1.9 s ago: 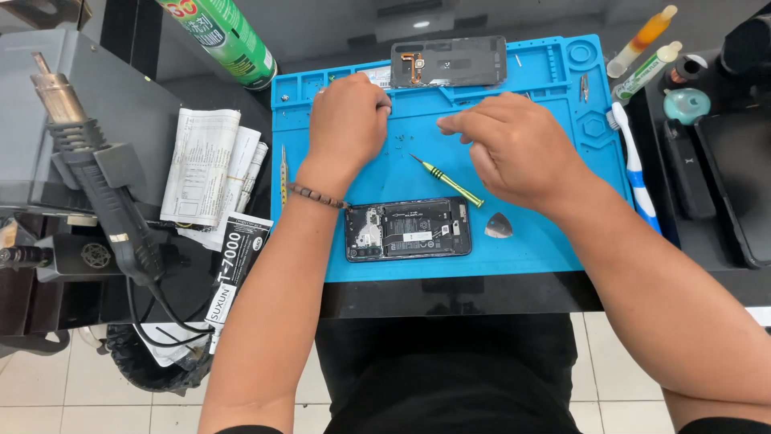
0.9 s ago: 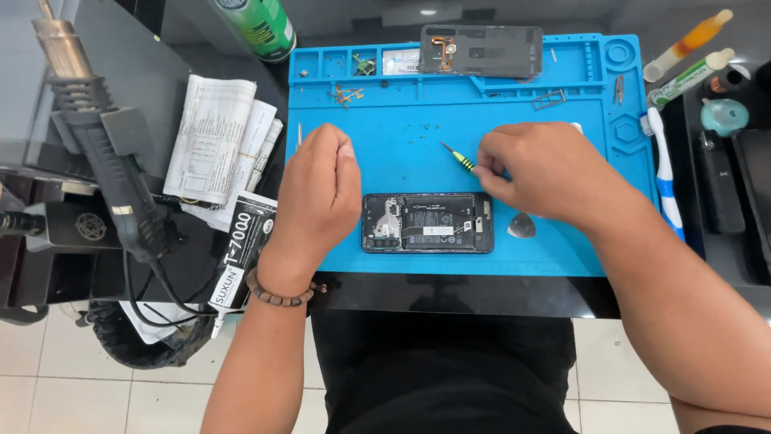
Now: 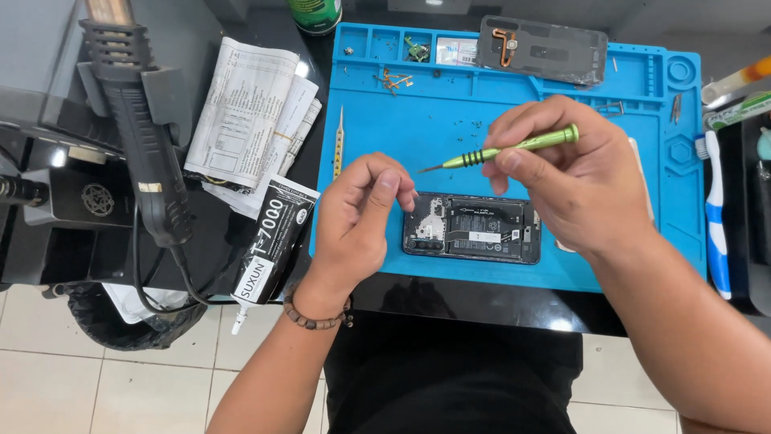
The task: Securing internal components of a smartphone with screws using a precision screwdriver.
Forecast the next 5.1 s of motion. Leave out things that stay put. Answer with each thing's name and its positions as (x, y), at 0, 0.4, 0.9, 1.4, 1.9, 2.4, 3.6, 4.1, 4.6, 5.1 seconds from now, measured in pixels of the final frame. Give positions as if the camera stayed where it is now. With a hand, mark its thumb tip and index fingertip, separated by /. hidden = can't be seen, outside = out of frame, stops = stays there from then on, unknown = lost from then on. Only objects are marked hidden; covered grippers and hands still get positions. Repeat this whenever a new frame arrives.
green precision screwdriver: (506, 149) (509, 158) (513, 162) (501, 176) (471, 171) (471, 169) (476, 170) (476, 171) (468, 181) (462, 181)
left hand: (392, 174)/(407, 196) (416, 189)/(416, 187) (419, 191)/(419, 186) (421, 188)/(418, 185) (451, 212)/(447, 194) (451, 213)/(449, 195) (451, 214)/(444, 200) stops
right hand: (503, 157)/(508, 143) (501, 164)/(532, 136) (495, 174)/(531, 146) (477, 194)/(523, 174) (454, 191)/(466, 164) (456, 191)/(467, 168) (459, 192)/(470, 164) (459, 195)/(469, 168) (442, 193)/(475, 173) (435, 190)/(471, 174)

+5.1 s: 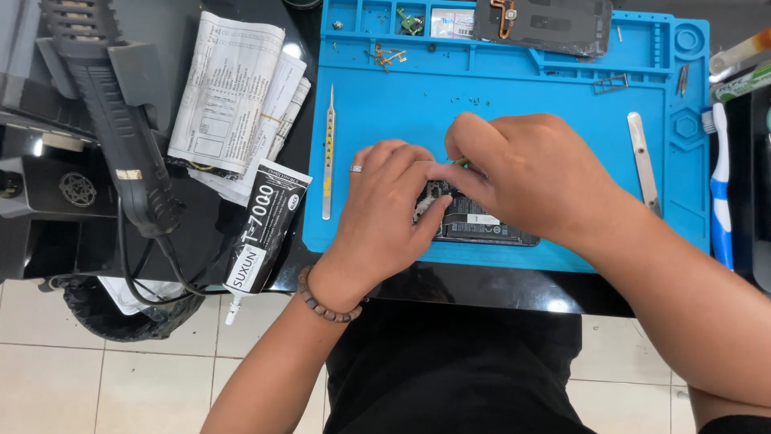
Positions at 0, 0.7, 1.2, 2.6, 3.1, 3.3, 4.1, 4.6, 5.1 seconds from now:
green precision screwdriver: (461, 160) (466, 161) (458, 164) (460, 161) (458, 165) (457, 162) (508, 127) (552, 98) (571, 101)
opened black smartphone: (470, 213) (470, 213) (470, 213) (470, 213) (470, 213) (470, 213) (470, 213) (489, 214) (515, 206)
left hand: (449, 194)/(439, 178) (450, 195)/(441, 174) (450, 194)/(442, 176) (429, 181)/(437, 160) (428, 183)/(436, 161) (427, 183)/(438, 160) (437, 232)/(440, 159) (441, 245)/(455, 169) (465, 239)/(478, 161)
right hand: (433, 171)/(471, 153) (436, 168)/(458, 143) (442, 182)/(453, 141) (451, 168)/(459, 152) (428, 190)/(458, 142) (434, 163)/(453, 143) (460, 171)/(457, 145) (504, 130)/(559, 6) (537, 115)/(583, 38)

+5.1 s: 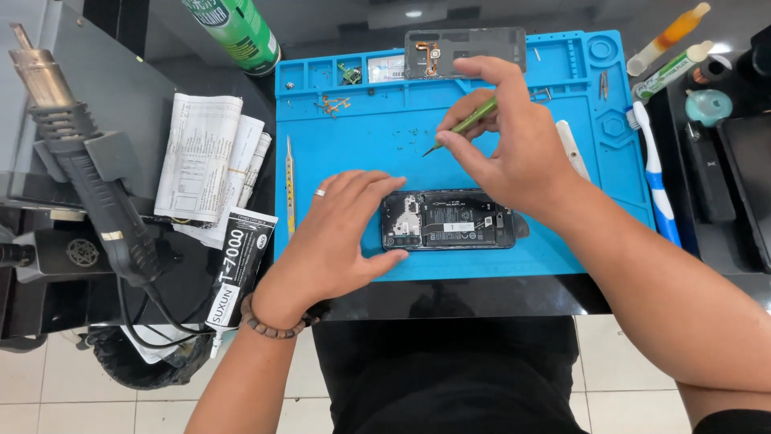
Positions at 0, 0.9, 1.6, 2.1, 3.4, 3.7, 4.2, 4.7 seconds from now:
green precision screwdriver: (466, 123) (444, 156) (420, 191) (411, 218) hidden hidden (364, 246) hidden
opened black smartphone: (448, 219) (382, 237) stops
left hand: (406, 255)/(405, 184) (369, 212)/(360, 217) (368, 236)/(342, 222) (377, 249)/(374, 237) (366, 254)/(352, 222) (373, 252)/(367, 226) stops
right hand: (443, 139)/(460, 72) (419, 174)/(444, 128) (405, 210)/(423, 170) (394, 242)/(398, 205) (347, 246)/(377, 242) (355, 248)/(372, 239) (356, 259)/(362, 236) (354, 254)/(373, 239)

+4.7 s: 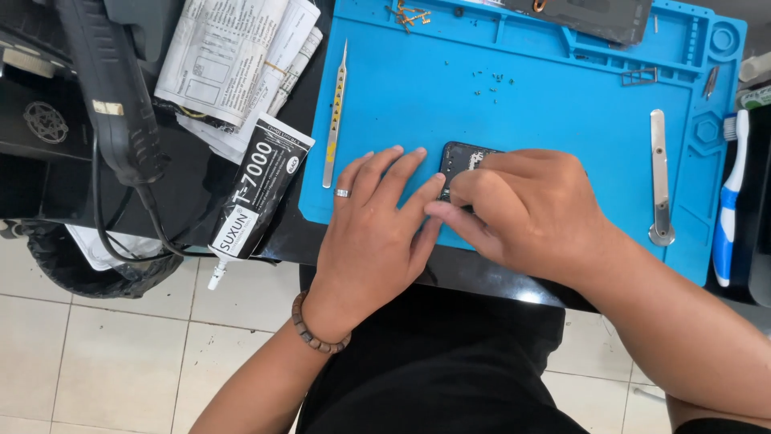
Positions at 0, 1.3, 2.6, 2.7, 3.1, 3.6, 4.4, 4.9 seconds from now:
green precision screwdriver: hidden hidden (548, 146) (545, 147) (537, 156) (516, 151) (481, 154) (463, 165)
left hand: (439, 210)/(441, 178) (438, 68)/(447, 51) (426, 187)/(408, 159) (428, 190)/(411, 162) (429, 187)/(410, 163) (463, 198)/(462, 151) (453, 208)/(444, 150) (447, 209)/(434, 145)
right hand: (433, 209)/(462, 196) (440, 227)/(455, 199) (505, 167)/(570, 118) (499, 167)/(562, 123) (488, 182)/(545, 136) (479, 179)/(511, 137) (456, 178)/(468, 144) (428, 176)/(473, 158)

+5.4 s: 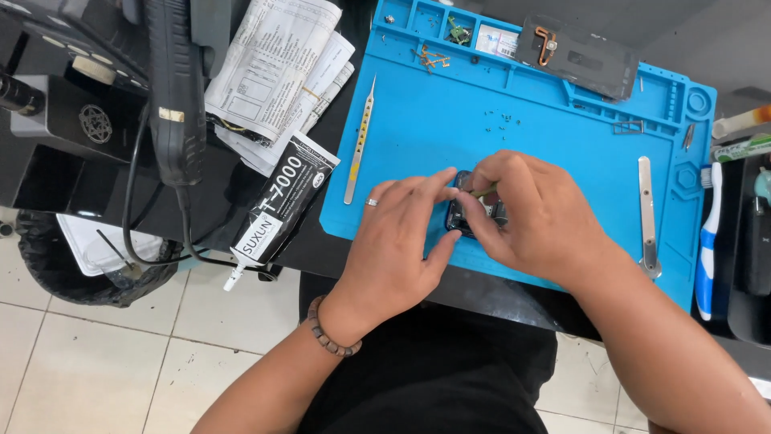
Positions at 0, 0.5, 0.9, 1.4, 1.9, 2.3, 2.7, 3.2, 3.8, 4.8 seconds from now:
green precision screwdriver: (482, 192) (484, 197) (486, 198) (488, 200) (490, 202) (491, 195) (491, 190) (573, 154) (550, 168) (523, 155)
left hand: (457, 233)/(456, 175) (458, 227)/(456, 173) (440, 161)/(464, 124) (479, 111)/(478, 112) (480, 106)/(471, 112) (456, 134)/(453, 120) (452, 158)/(458, 131) (460, 169)/(454, 144) (458, 163)/(450, 140) (473, 228)/(484, 154)
right hand: (459, 197)/(479, 186) (452, 223)/(483, 185) (484, 207)/(479, 202) (482, 201)/(489, 211) (467, 210)/(483, 195) (473, 202)/(490, 186) (467, 203)/(489, 182) (534, 166)/(601, 140) (519, 183)/(578, 173) (491, 167)/(521, 129)

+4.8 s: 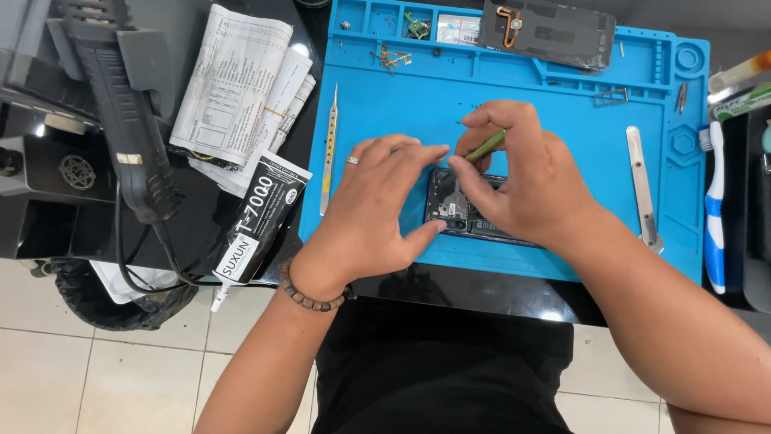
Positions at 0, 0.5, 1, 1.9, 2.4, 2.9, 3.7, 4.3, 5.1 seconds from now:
green precision screwdriver: (483, 148) (475, 153) (474, 157) (475, 158) (471, 159) (470, 164) stops
left hand: (447, 228)/(445, 153) (448, 236)/(444, 167) (450, 225)/(433, 185) (449, 220)/(435, 185) (450, 217)/(436, 191) stops
right hand: (455, 164)/(475, 123) (449, 170)/(464, 130) (450, 172)/(461, 134) (451, 174)/(462, 134) (445, 176)/(458, 137) (449, 181)/(456, 143) (456, 181)/(464, 147) stops

